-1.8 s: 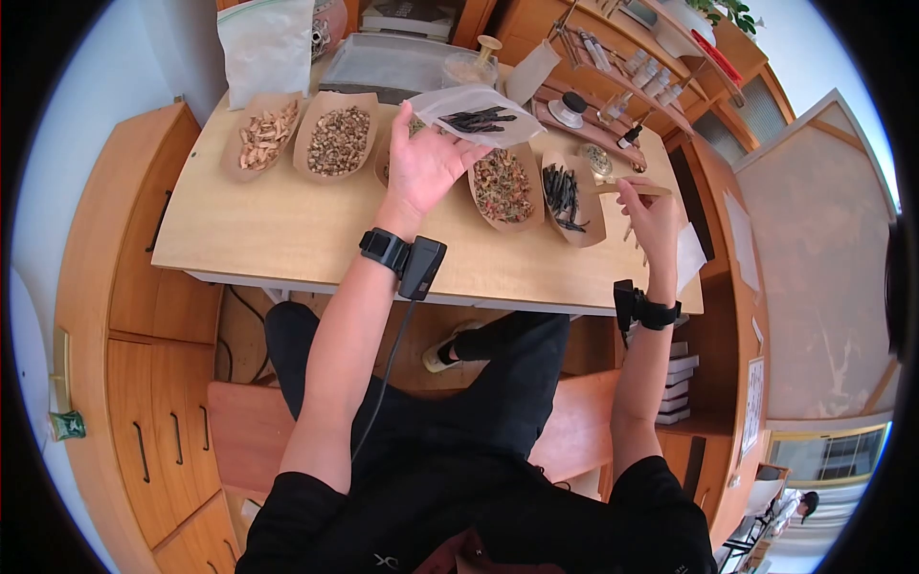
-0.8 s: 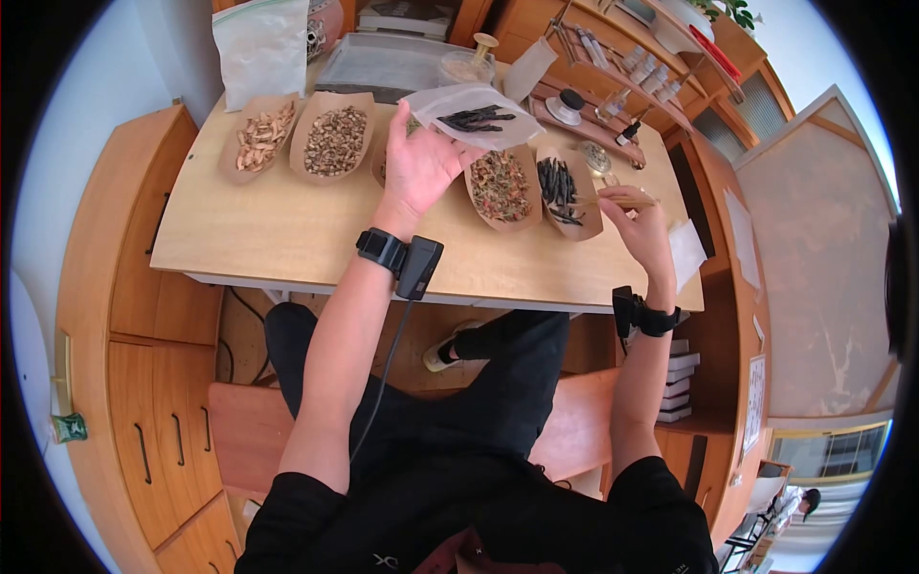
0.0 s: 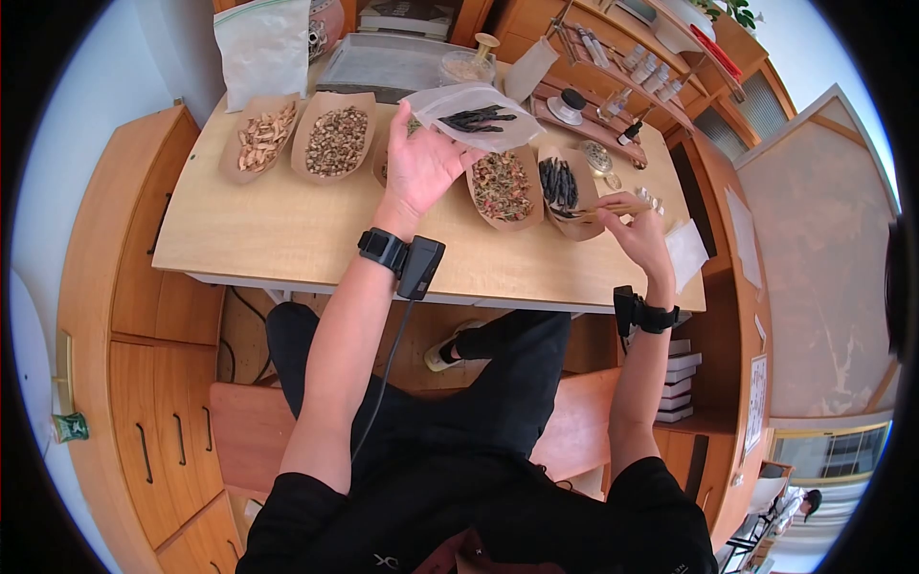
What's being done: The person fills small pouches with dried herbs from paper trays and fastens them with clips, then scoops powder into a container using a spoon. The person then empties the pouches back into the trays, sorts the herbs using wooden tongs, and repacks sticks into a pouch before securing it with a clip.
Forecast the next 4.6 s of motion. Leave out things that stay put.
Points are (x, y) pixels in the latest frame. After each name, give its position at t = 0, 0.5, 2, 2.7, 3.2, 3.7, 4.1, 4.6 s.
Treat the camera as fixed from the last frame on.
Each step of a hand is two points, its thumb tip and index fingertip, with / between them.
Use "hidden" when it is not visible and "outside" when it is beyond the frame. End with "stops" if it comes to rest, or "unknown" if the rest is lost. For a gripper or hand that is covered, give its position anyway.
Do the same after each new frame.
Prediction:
wooden tongs: (606, 210) (618, 203) (599, 207) (567, 159) (632, 208) (620, 213) stops
right hand: (602, 211)/(602, 207) (611, 202)/(610, 198) (595, 206)/(592, 202) (560, 167)/(558, 146) (626, 206)/(625, 200) (614, 213)/(614, 208) stops

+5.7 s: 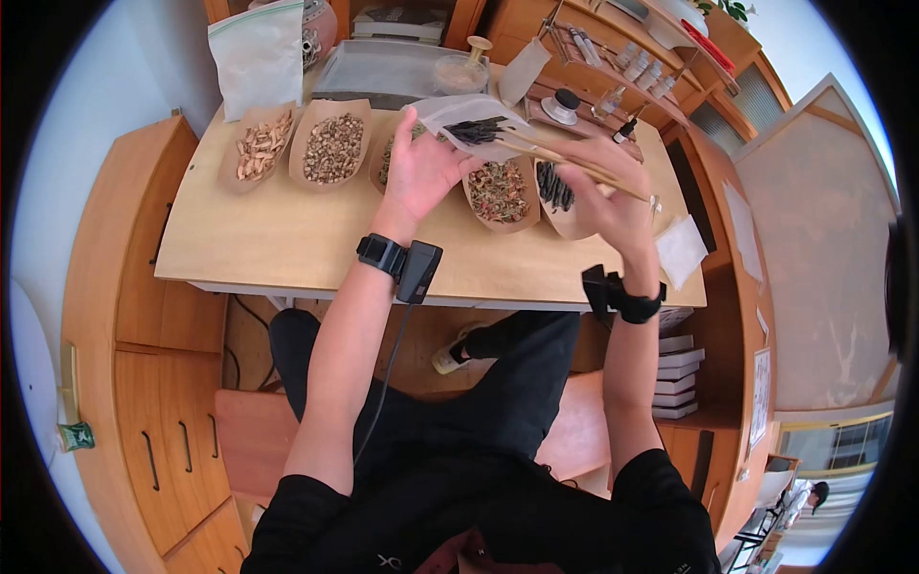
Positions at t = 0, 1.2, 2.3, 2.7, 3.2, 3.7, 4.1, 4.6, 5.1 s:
wooden tongs: (574, 164) (634, 190) (605, 171) (587, 180) (585, 171) (629, 173) (560, 173) (616, 175) (602, 187)
right hand: (560, 169)/(561, 148) (628, 187)/(625, 183) (596, 171)/(599, 164) (579, 178)/(581, 174) (583, 168)/(586, 167) (618, 171)/(616, 162) (549, 184)/(547, 159) (608, 174)/(606, 165) (597, 181)/(598, 182)

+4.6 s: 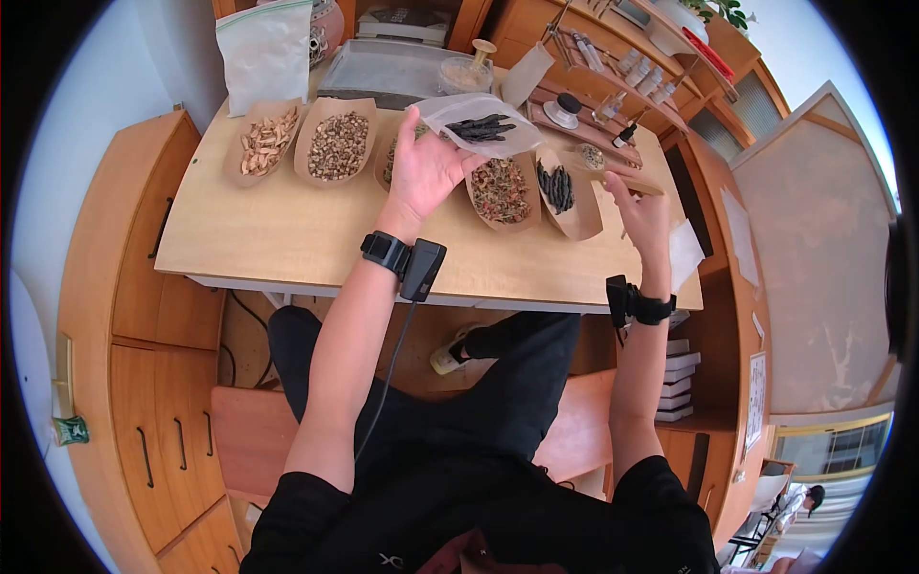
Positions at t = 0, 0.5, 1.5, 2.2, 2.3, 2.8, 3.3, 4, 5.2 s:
wooden tongs: (617, 178) (602, 190) (602, 190) (604, 197) (611, 195) (611, 195) (602, 175) (625, 188) (616, 203)
right hand: (609, 177)/(608, 168) (598, 184)/(599, 185) (597, 185)/(602, 187) (600, 195)/(601, 193) (601, 195)/(601, 192) (597, 195)/(598, 169) (585, 187)/(590, 161) (613, 184)/(612, 184) (607, 197)/(605, 199)

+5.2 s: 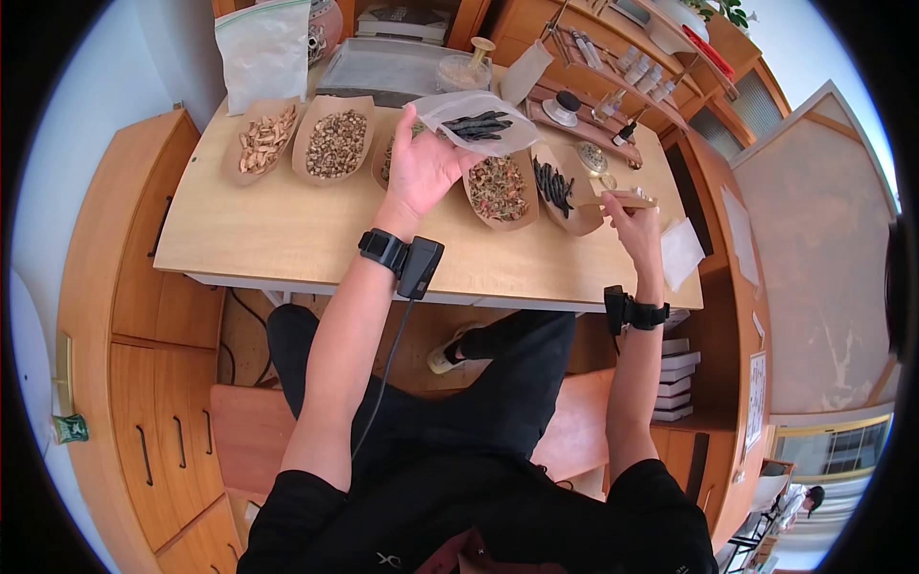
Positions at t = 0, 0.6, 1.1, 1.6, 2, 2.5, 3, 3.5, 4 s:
wooden tongs: (615, 201) (625, 207) (622, 207) (590, 180) (576, 173) (573, 167) (583, 162) (580, 166) (584, 171)
right hand: (606, 195)/(604, 197) (609, 204)/(607, 202) (613, 201)/(611, 202) (582, 176)/(587, 174) (569, 169)/(573, 170) (565, 165)/(573, 167) (572, 163)/(578, 165) stops

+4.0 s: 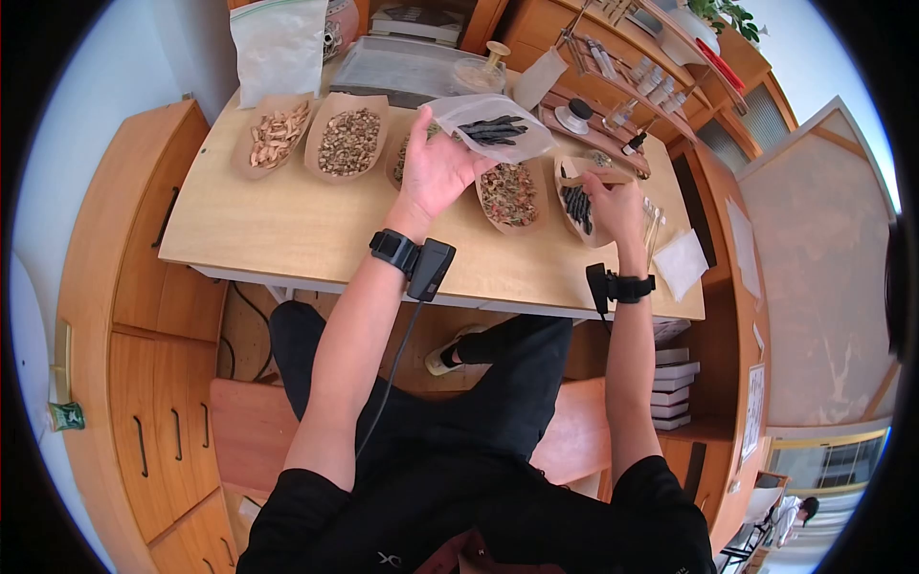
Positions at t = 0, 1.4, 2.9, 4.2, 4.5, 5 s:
wooden tongs: (595, 179) (605, 218) (605, 204) (547, 173) (598, 188) (605, 208)
right hand: (586, 175)/(590, 175) (599, 216)/(599, 213) (599, 201)/(601, 202) (538, 179)/(529, 151) (589, 190)/(593, 170) (596, 203)/(601, 203)

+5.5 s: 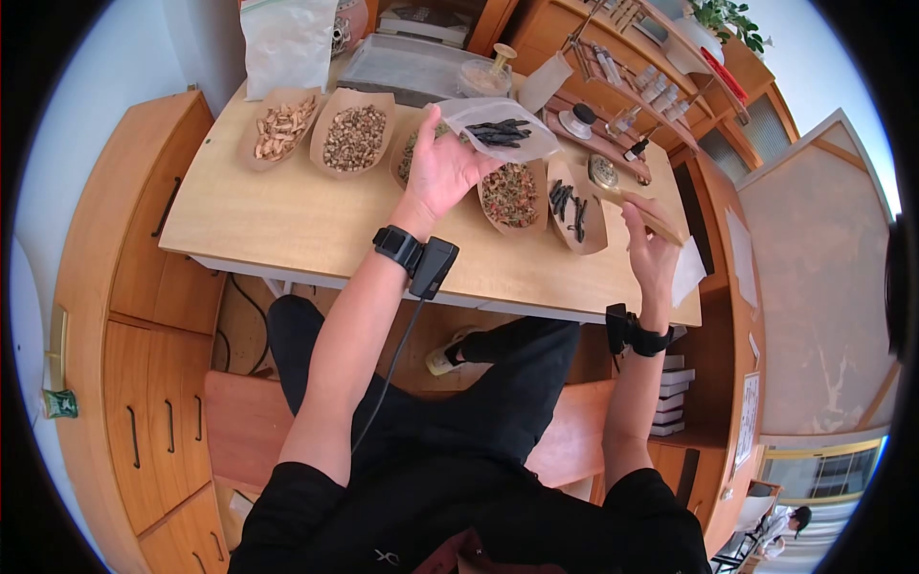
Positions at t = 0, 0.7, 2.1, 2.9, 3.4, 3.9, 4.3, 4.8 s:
wooden tongs: (638, 214) (558, 183) (599, 215) (605, 220) (599, 208) (598, 196) (611, 207) (596, 196)
right hand: (625, 208)/(625, 201) (548, 189)/(542, 162) (597, 212)/(600, 209) (585, 210)/(584, 185) (580, 204)/(582, 178) (589, 194)/(592, 190) (598, 205)/(603, 199) (587, 195)/(591, 192)

